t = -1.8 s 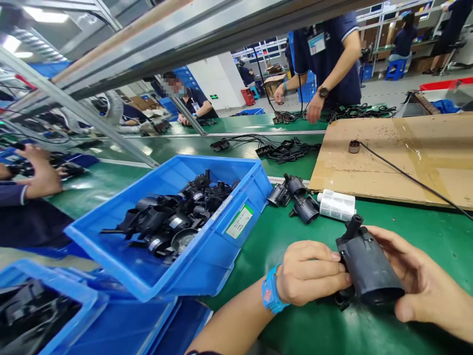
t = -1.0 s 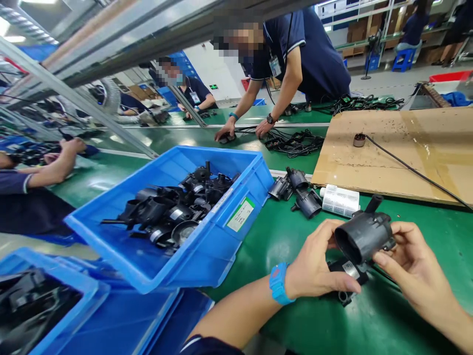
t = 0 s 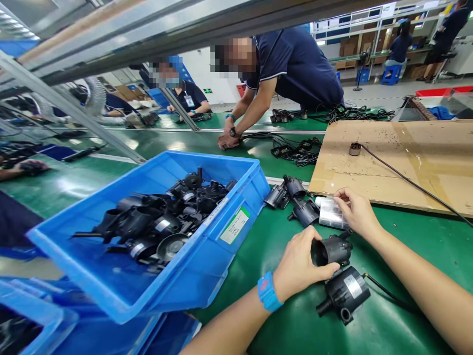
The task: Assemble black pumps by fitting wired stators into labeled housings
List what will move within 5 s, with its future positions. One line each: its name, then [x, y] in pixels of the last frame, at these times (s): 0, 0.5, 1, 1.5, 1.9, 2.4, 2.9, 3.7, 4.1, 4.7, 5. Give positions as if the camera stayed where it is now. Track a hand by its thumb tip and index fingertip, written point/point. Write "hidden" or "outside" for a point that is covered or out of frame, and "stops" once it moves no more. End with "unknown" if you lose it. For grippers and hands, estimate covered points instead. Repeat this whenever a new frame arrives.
black pump housing: [332, 251] [328, 256] [333, 248] [332, 246] [332, 246] [333, 246] [335, 247] [320, 247] [308, 242] [326, 247] [327, 255]
wired stator with black cable: [356, 149] [356, 149] [356, 149] [356, 149] [356, 149] [356, 149] [356, 149] [356, 149] [356, 148] [352, 224] [335, 253]
small white label: hidden [358, 257] [343, 249] [339, 252] [340, 252] [340, 252] [340, 252] [315, 246] [303, 241] hidden hidden
left hand: [338, 269]/[322, 247] [326, 281]/[324, 239] [337, 277]/[324, 244] [334, 273]/[331, 253] [334, 273]/[333, 255] [334, 272]/[335, 256] [331, 271]/[339, 256] [321, 264]/[313, 240] [299, 249]/[302, 220] [342, 272]/[324, 222] [344, 282]/[327, 215]
right hand: [336, 199]/[336, 200] [365, 253]/[364, 256] [348, 243]/[351, 230] [344, 247]/[350, 233] [344, 248]/[351, 235] [342, 249]/[351, 235] [349, 231]/[359, 230] [364, 172]/[364, 172] [350, 146]/[360, 139] [352, 237]/[376, 179] [337, 264]/[344, 205]

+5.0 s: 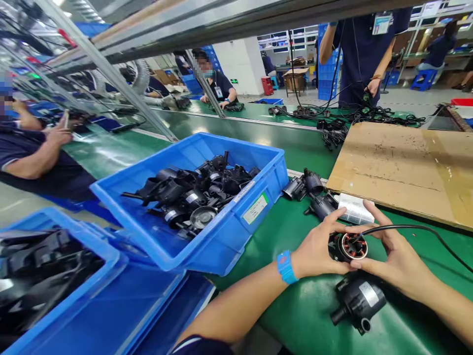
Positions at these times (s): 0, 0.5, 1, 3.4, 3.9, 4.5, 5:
black pump housing: [342, 248] [341, 245] [346, 241] [450, 284] hidden hidden hidden
black pump housing: [323, 205] [323, 205] [323, 205] [323, 205] [323, 205] [319, 205] [355, 266]
assembled black pump with cable: [361, 298] [361, 298] [361, 298] [419, 303] outside hidden hidden
wired stator with black cable: [354, 246] [350, 245] [349, 236] hidden hidden hidden hidden
left hand: [358, 275]/[347, 210] [358, 275]/[347, 214] [352, 263]/[347, 217] [411, 308]/[465, 275] outside [322, 217]/[319, 196] [361, 265]/[343, 212]
right hand: [353, 257]/[366, 202] [352, 266]/[351, 228] [348, 248]/[346, 236] unknown

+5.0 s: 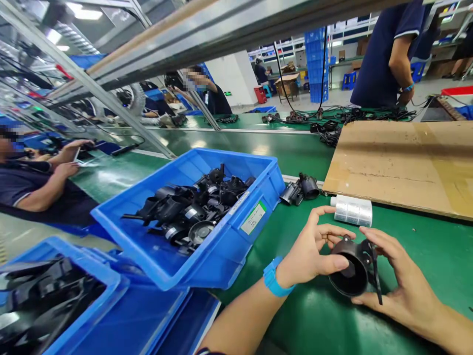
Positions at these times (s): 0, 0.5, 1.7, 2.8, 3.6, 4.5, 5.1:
black pump housing: [353, 268] [376, 258] [383, 282] [383, 282] [383, 282] [388, 280] [389, 282]
small white label: hidden hidden hidden hidden [388, 206] [397, 284] [397, 286]
left hand: [353, 269]/[336, 215] [324, 238]/[336, 212] [348, 210]/[340, 191] [351, 203]/[345, 209] [349, 201]/[344, 204] [391, 320]/[384, 281] [391, 314]/[386, 288]
right hand: [354, 289]/[367, 237] [367, 271]/[387, 247] [365, 209]/[367, 195] [360, 207]/[362, 214] [386, 204]/[383, 205] [404, 277]/[410, 266] [404, 281]/[412, 270]

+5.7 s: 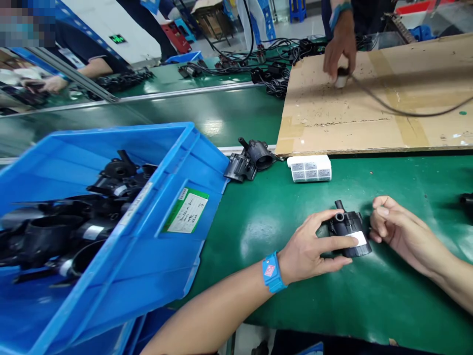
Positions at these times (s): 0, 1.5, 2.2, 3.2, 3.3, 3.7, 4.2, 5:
black pump housing: [349, 233] [335, 210] [327, 236] [333, 250] [334, 250] [348, 245] [351, 210] [341, 261]
wired stator with black cable: [340, 77] [317, 81] [377, 233] [340, 248] [342, 250] [365, 254] [368, 208] hidden
small white label: [356, 239] [339, 218] hidden hidden hidden hidden [356, 210] [343, 258]
left hand: [348, 263]/[354, 245] [335, 223]/[327, 197] [322, 189]/[332, 227] [346, 213]/[337, 234] [343, 210]/[344, 234] [277, 156]/[317, 173] [358, 225]/[352, 195] [358, 263]/[352, 252]
right hand: [375, 209]/[375, 210] [313, 91]/[331, 66] [380, 247]/[388, 239] [355, 264]/[338, 234] [349, 264]/[334, 237] [353, 261]/[340, 244] [375, 228]/[357, 205] outside

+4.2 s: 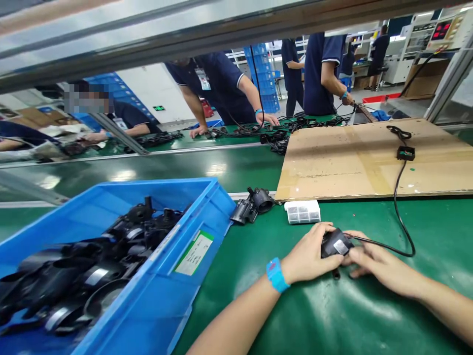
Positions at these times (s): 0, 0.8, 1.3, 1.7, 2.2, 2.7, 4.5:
black pump housing: [336, 247] [327, 293] [319, 291] [319, 293] [321, 305] stops
black pump housing: [262, 200] [262, 200] [262, 200] [262, 200] [262, 200] [266, 205] [305, 261]
small white label: [340, 247] [331, 292] [322, 295] [323, 296] [324, 307] stops
left hand: [344, 261]/[339, 234] [342, 294]/[342, 290] [333, 297]/[335, 289] [332, 300]/[337, 284] [322, 269]/[322, 252] [270, 215]/[257, 195] [320, 302]/[222, 261]
right hand: [354, 261]/[343, 243] [471, 242]/[470, 240] [462, 245]/[451, 245] [450, 232]/[442, 230] unknown

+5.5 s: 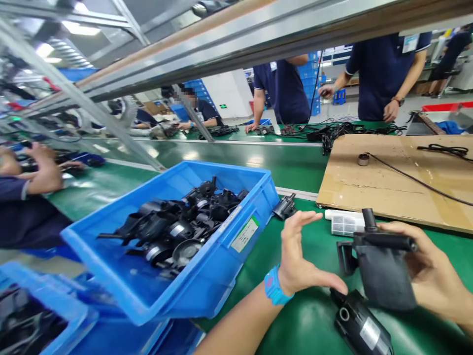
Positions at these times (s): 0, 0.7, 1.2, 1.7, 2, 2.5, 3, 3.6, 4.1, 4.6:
black pump housing: [382, 268] [357, 247] [366, 264] [366, 264] [366, 264] [371, 262] [372, 262] [370, 262] [366, 255] [353, 256]
small white label: hidden hidden hidden hidden [381, 251] [380, 265] [378, 265] [377, 266] [363, 268] [348, 256]
left hand: [351, 305]/[300, 215] [328, 280]/[312, 210] [346, 234]/[334, 203] [347, 231]/[338, 202] [365, 274]/[346, 224] [374, 291]/[371, 262] [374, 288]/[372, 271] [372, 286]/[372, 272] [386, 296]/[383, 282] [357, 277]/[346, 251]
right hand: [383, 276]/[389, 225] [369, 273]/[362, 229] [373, 227]/[369, 219] [364, 223]/[361, 223] [388, 248]/[385, 240] [384, 257]/[390, 245] [381, 257]/[389, 246] [382, 256]/[393, 244] [388, 232]/[388, 237] [359, 165]/[366, 160]

